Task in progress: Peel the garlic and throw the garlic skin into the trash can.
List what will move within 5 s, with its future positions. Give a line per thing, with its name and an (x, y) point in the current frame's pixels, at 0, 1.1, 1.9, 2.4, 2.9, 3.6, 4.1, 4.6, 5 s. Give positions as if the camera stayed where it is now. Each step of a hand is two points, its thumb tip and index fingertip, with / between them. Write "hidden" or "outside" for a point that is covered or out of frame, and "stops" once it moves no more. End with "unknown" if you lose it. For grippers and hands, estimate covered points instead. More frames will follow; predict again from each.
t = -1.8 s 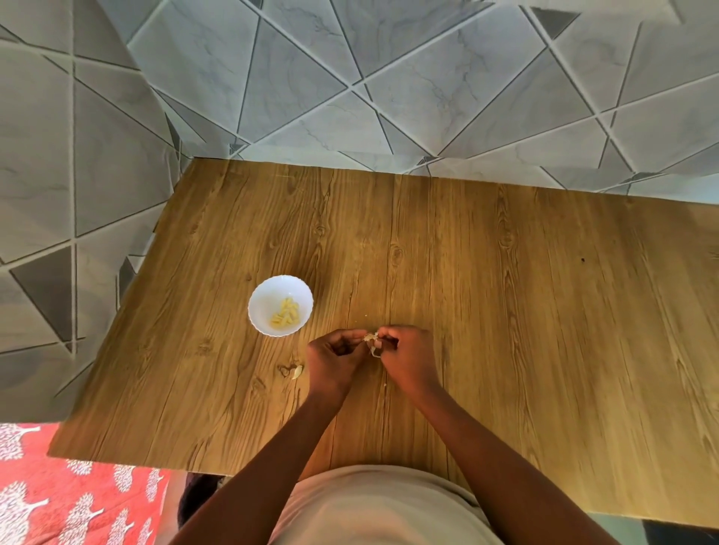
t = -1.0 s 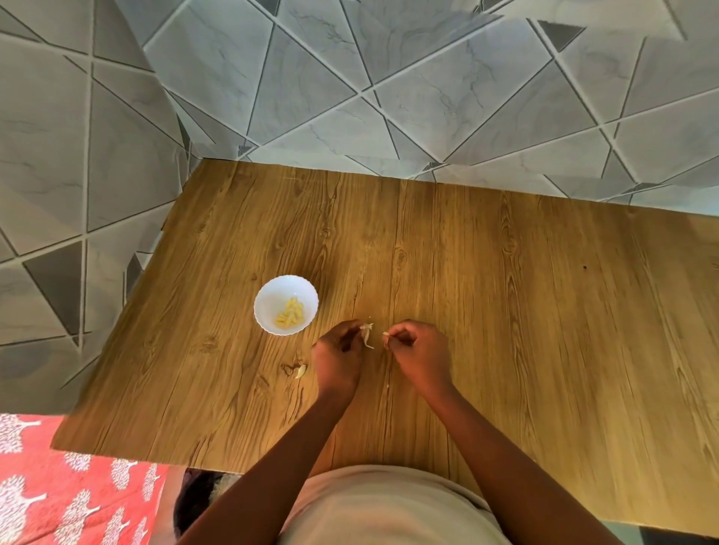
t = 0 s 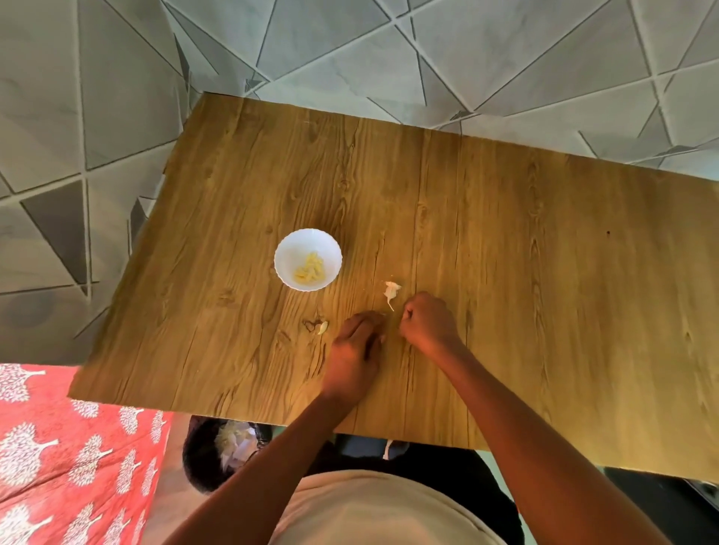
left hand: (375, 337)/(380, 317) (397, 330)/(399, 328) (392, 329)/(393, 325) (398, 333)/(404, 330) (401, 322)/(404, 313) (394, 329)/(402, 328) (389, 332)/(398, 333) (396, 336)/(397, 329) (401, 336)/(404, 333)
right hand: (406, 322)/(405, 325) (403, 330)/(401, 322) (408, 325)/(398, 318) (406, 329)/(406, 339) (401, 322)/(405, 327) (411, 327)/(408, 336) (422, 329)/(416, 333) (406, 347)/(408, 343) (410, 334)/(405, 329)

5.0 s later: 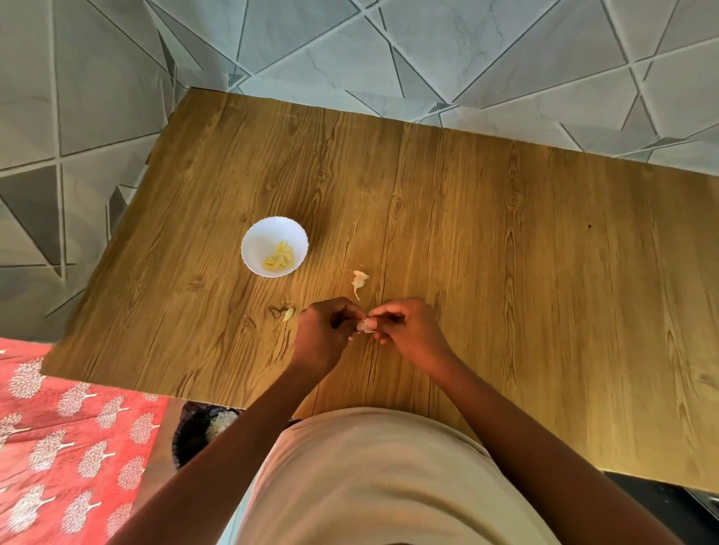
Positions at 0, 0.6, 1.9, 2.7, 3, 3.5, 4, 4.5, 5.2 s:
small garlic clove: (365, 325) (364, 326) (367, 312) (369, 309) (367, 310) (360, 312) (366, 317) (322, 304) (312, 306)
left hand: (362, 323)/(363, 320) (353, 330)/(363, 328) (359, 314)/(362, 308) (363, 317)/(366, 303) (363, 316)/(364, 305) (358, 316)/(357, 310) (367, 319)/(363, 315) (311, 316)/(314, 312) (335, 358)/(340, 336)
right hand: (372, 322)/(367, 316) (381, 318)/(370, 320) (375, 312)/(370, 311) (376, 306)/(368, 308) (374, 304)/(368, 308) (375, 326)/(372, 320) (376, 311)/(371, 310) (372, 323)/(367, 316) (382, 344)/(364, 326)

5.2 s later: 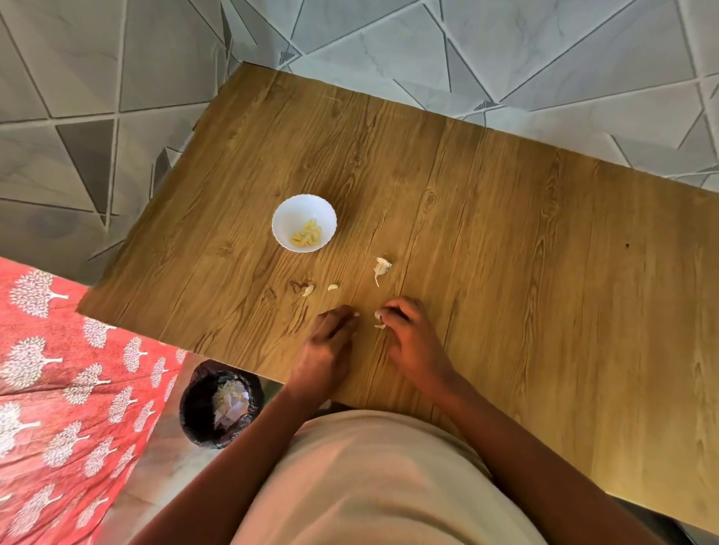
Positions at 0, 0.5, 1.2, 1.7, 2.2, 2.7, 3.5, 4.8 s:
garlic skin scraps: (380, 321) (369, 322) (342, 329) (343, 327) (302, 342) (298, 354) (282, 371) (151, 435)
left hand: (348, 339)/(356, 319) (345, 339)/(353, 319) (339, 299)/(381, 295) (343, 294)/(383, 291) (295, 310)/(330, 296) (285, 323)/(322, 308) (276, 336)/(316, 328) (137, 419)/(158, 391)
right hand: (395, 333)/(380, 312) (376, 342)/(375, 319) (341, 320)/(336, 295) (351, 329)/(343, 321) (384, 362)/(375, 331) (389, 337)/(397, 312) (348, 415)/(340, 382) (155, 426)/(146, 427)

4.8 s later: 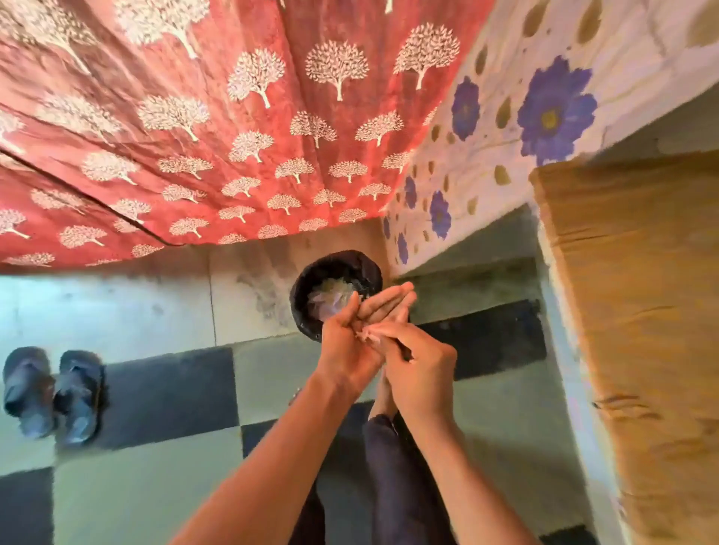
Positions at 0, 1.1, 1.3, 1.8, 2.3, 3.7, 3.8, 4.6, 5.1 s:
left hand: (365, 295)/(407, 298) (310, 280)/(331, 283) (311, 278)/(331, 278) (299, 281)/(323, 283) (320, 280)/(333, 284) outside outside outside outside
right hand: (383, 335)/(378, 327) (324, 294)/(321, 282) (333, 283)/(334, 275) (317, 294)/(311, 282) (335, 290)/(332, 292) outside outside outside outside

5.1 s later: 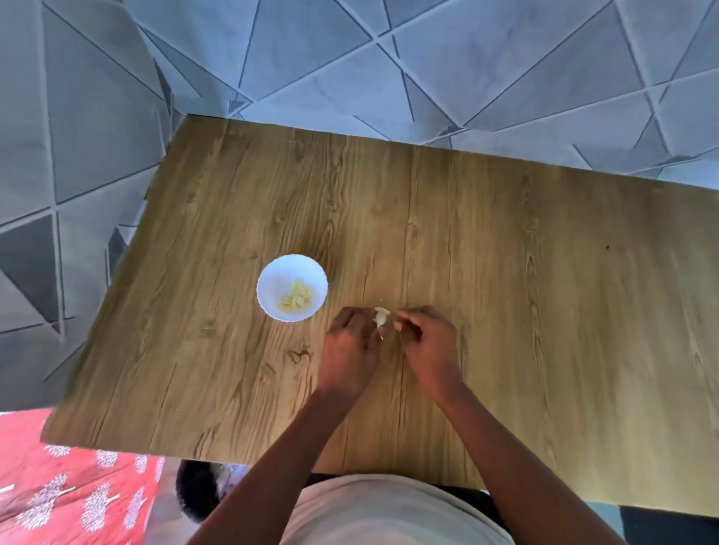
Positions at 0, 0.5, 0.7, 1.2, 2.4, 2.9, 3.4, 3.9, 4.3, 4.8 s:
garlic bulb remnant with stem: (381, 318) (386, 317) (388, 313) (375, 305) (378, 301) (373, 299) stops
slender garlic clove: hidden hidden hidden hidden (401, 302) (382, 344) (386, 354) (386, 353) (385, 353) (394, 348)
left hand: (372, 333)/(374, 316) (377, 325)/(385, 314) (383, 316)/(389, 308) (370, 311)/(370, 302) (372, 306)/(373, 297) (362, 338)/(366, 330) (361, 365)/(365, 357) (358, 361)/(364, 351) (380, 358)/(383, 345) (384, 348)/(389, 343)
right hand: (400, 324)/(396, 311) (392, 321)/(389, 303) (394, 314)/(394, 300) (379, 308)/(381, 297) (403, 303)/(401, 304) (380, 345)/(390, 342) (384, 355)/(390, 354) (383, 350)/(387, 346) (383, 353)/(388, 352) (398, 344)/(396, 351)

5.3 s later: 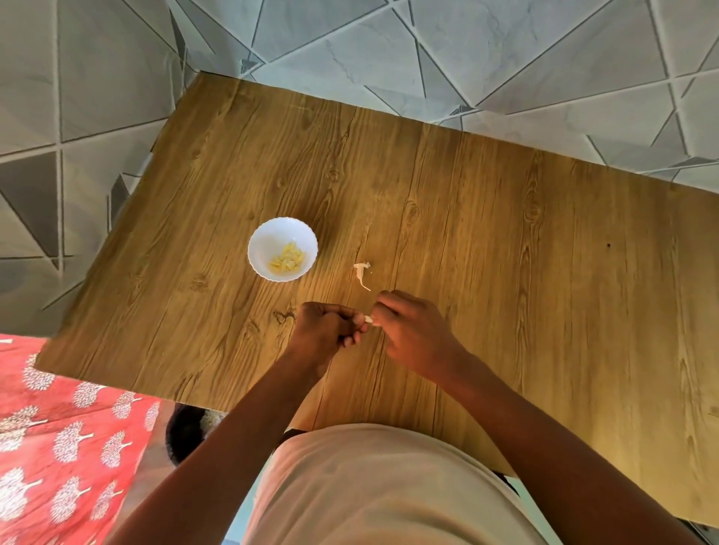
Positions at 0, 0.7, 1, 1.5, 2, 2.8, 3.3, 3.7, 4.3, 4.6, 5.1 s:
left hand: (357, 325)/(363, 324) (340, 332)/(352, 327) (356, 323)/(358, 319) (354, 335)/(362, 330) (348, 337)/(361, 331) (342, 330)/(354, 322) (350, 320)/(358, 320) (359, 324)/(361, 315) (354, 330)/(356, 314) stops
right hand: (389, 319)/(381, 317) (387, 333)/(379, 326) (372, 325)/(364, 318) (378, 329)/(375, 329) (379, 328)/(370, 325) (371, 327)/(365, 324) (373, 333)/(366, 325) (377, 327)/(370, 329) (375, 333)/(380, 332) (382, 331)/(373, 322) (370, 328)/(365, 317)

